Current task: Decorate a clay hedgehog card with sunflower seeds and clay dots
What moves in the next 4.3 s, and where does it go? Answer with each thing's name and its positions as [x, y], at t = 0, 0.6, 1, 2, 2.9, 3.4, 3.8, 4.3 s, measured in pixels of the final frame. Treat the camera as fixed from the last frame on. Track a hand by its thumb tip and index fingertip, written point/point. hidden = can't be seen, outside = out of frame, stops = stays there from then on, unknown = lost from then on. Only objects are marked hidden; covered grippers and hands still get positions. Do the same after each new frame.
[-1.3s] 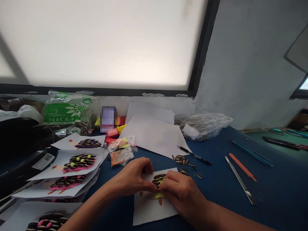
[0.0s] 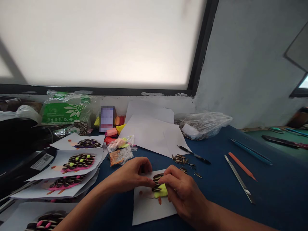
left hand: [156, 184]/[150, 175] [156, 184]/[150, 174] [155, 184]/[150, 174] [155, 190]/[150, 175] [154, 188]/[150, 174] [156, 188]/[151, 174] [154, 187]/[150, 174] [153, 188]/[150, 175]
right hand: [167, 184]/[157, 187] [166, 186]/[154, 189] [166, 187]/[154, 190] [166, 187]/[157, 194] [164, 191]/[157, 195] [164, 188]/[161, 192] [162, 185]/[163, 193] [163, 185]/[164, 193]

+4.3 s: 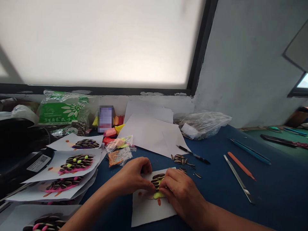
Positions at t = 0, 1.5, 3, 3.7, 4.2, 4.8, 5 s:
dark striped sunflower seed: hidden [179, 157] [159, 192] [156, 192] [157, 194] [157, 189] [158, 187]
left hand: [152, 188]/[149, 175] [144, 180]/[151, 172] [146, 171]/[150, 170] [135, 181]/[149, 171] [152, 192]/[150, 172] [156, 194]/[151, 172] [156, 194]/[151, 172]
right hand: [162, 185]/[163, 193] [182, 156]/[180, 160] [164, 192]/[162, 198] [160, 189]/[159, 196] [161, 191]/[161, 198] stops

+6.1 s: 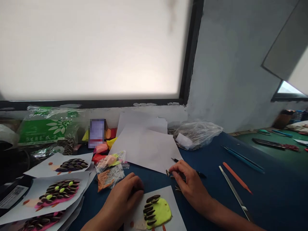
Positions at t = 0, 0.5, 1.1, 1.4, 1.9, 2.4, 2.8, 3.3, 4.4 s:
dark striped sunflower seed: hidden hidden hidden hidden hidden hidden [165, 172] [158, 181] [151, 189]
left hand: [140, 190]/[142, 193] [138, 195]/[140, 199] [135, 188]/[135, 193] [135, 182]/[136, 188] [136, 181]/[140, 181] [134, 179]/[142, 182] [141, 176]/[146, 180] [139, 181]/[148, 180] [137, 184]/[148, 188]
right hand: [173, 170]/[169, 175] [174, 169]/[170, 173] [175, 170]/[170, 174] [174, 170]/[170, 174] [173, 176]/[168, 176] [169, 170]/[170, 173] [170, 170]/[168, 174] [164, 179]/[158, 184] [156, 187]/[153, 192]

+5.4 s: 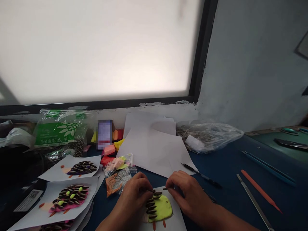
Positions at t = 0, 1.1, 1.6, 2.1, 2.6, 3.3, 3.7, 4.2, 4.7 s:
dark striped sunflower seed: [165, 189] [152, 184] [152, 191] [152, 193] hidden hidden hidden [154, 195] [154, 195]
left hand: [150, 193]/[153, 194] [148, 180]/[148, 182] [147, 188]/[155, 194] [150, 190]/[150, 195] [150, 192]/[150, 197] [150, 194]/[148, 199] [150, 194]/[149, 200] [152, 184]/[148, 202] [152, 179]/[148, 200]
right hand: [170, 186]/[168, 191] [155, 183]/[153, 187] [157, 191]/[153, 195] [155, 190]/[154, 195] [154, 192]/[156, 199] [154, 191]/[157, 201] [156, 191]/[154, 198] [160, 190]/[156, 194] [161, 191]/[158, 197]

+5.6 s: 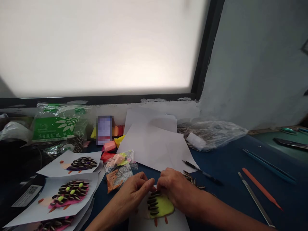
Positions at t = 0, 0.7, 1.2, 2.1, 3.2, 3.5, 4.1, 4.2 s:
dark striped sunflower seed: hidden hidden hidden [176, 181] [159, 197] stops
left hand: [156, 178]/[155, 197] [154, 175]/[155, 190] stops
right hand: [162, 187]/[162, 197] [169, 175]/[166, 183] [185, 184]/[180, 187] [178, 181]/[174, 186] [164, 195]/[163, 203] stops

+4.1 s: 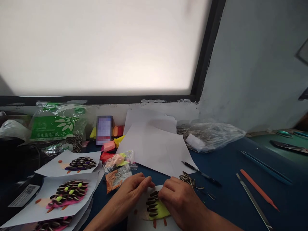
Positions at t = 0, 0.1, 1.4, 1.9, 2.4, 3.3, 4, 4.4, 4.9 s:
small clear bag of yellow-green clay: [120, 158] [120, 158] [120, 158] [120, 158] [120, 158] [120, 158] [120, 158] [120, 158] [129, 146]
left hand: [154, 175]/[154, 190] [153, 175]/[155, 190] [153, 177]/[155, 192] [153, 176]/[155, 193] [152, 180]/[154, 184] [147, 186]/[150, 187] [143, 189]/[149, 182] [145, 187]/[145, 186] [145, 186]/[147, 185]
right hand: [165, 195]/[164, 203] [164, 195]/[164, 203] [162, 195]/[163, 201] [171, 183]/[167, 190] [185, 175]/[183, 179] [154, 189]/[153, 190] [151, 182]/[151, 183] [145, 163]/[144, 165] [138, 142]/[136, 145]

